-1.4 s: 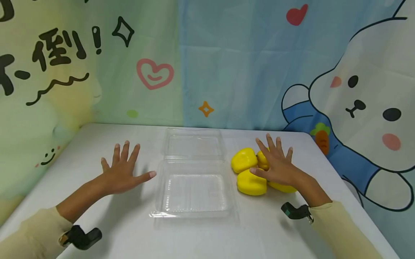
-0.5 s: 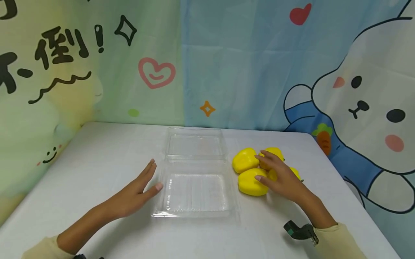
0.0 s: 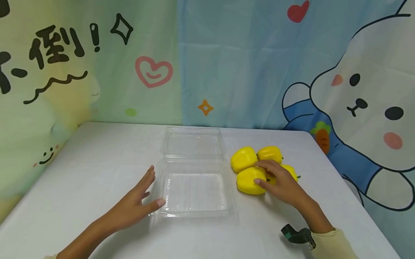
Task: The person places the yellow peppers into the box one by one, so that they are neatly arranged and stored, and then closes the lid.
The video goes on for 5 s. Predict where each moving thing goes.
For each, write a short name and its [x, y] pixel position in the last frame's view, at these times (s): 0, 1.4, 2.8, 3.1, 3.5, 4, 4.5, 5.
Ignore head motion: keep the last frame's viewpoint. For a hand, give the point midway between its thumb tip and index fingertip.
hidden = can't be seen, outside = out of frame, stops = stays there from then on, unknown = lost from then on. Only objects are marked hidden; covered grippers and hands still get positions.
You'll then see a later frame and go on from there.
yellow bell pepper: [251, 181] [251, 181] [249, 177] [250, 175] [249, 174] [243, 175] [234, 178] [228, 184]
left hand: [165, 180] [170, 188] stops
right hand: [258, 172] [255, 178] [256, 172] [257, 170] [257, 169] [251, 171] [242, 174] [237, 179]

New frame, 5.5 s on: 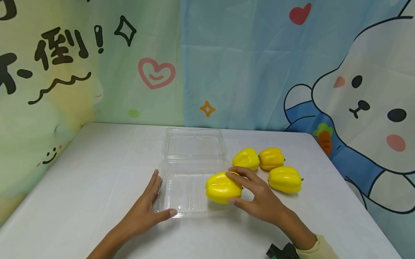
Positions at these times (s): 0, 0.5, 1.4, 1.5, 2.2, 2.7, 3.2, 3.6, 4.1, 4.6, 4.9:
yellow bell pepper: [224, 189] [217, 194] [214, 196] stops
right hand: [232, 185] [225, 191] [222, 194] [222, 194] [224, 192] [224, 191] [224, 191] [224, 191] [228, 184] [238, 175] [243, 168]

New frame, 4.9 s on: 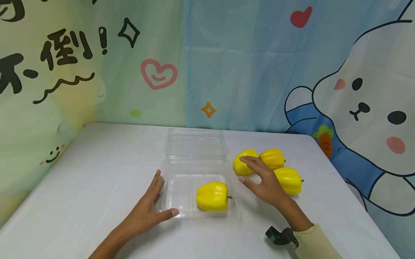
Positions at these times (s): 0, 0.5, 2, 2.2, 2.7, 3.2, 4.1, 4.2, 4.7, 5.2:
yellow bell pepper: [246, 163] [246, 163] [246, 164] [245, 165] [245, 166] [244, 167] [245, 163] [245, 161] [246, 156] [241, 155]
right hand: [244, 168] [251, 158] [250, 158] [250, 158] [251, 159] [250, 161] [253, 156] [253, 155] [256, 151] [253, 149]

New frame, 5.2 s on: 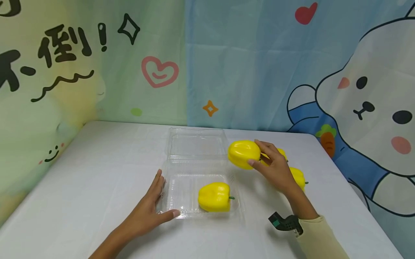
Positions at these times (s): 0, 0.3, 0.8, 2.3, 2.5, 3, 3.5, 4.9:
yellow bell pepper: [244, 155] [238, 156] [228, 161] [217, 171] stops
right hand: [256, 149] [250, 150] [239, 156] [227, 166] stops

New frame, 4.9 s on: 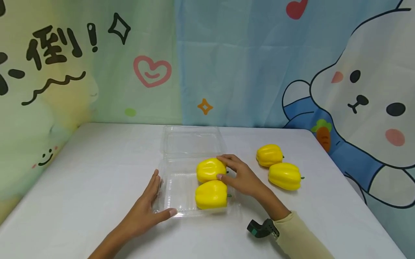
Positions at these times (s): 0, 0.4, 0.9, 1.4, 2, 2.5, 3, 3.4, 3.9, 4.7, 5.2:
right hand: [221, 165] [221, 166] [220, 166] [220, 167] [220, 166] [220, 165] [223, 162] [228, 158] [239, 158] [251, 163] [268, 162]

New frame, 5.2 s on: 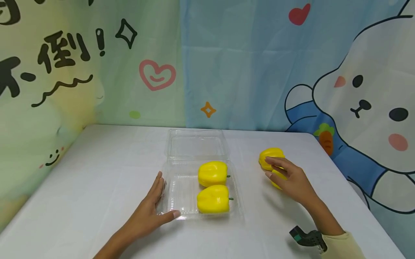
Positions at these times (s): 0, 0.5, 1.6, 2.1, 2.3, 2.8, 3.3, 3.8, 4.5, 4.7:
yellow bell pepper: [281, 179] [281, 179] [281, 179] [287, 181] [286, 180] [283, 180] [276, 179] [270, 178] [260, 176] [257, 176]
right hand: [270, 165] [287, 165] [293, 172] [291, 174] [291, 174] [288, 173] [282, 172] [275, 172] [267, 169] [264, 169]

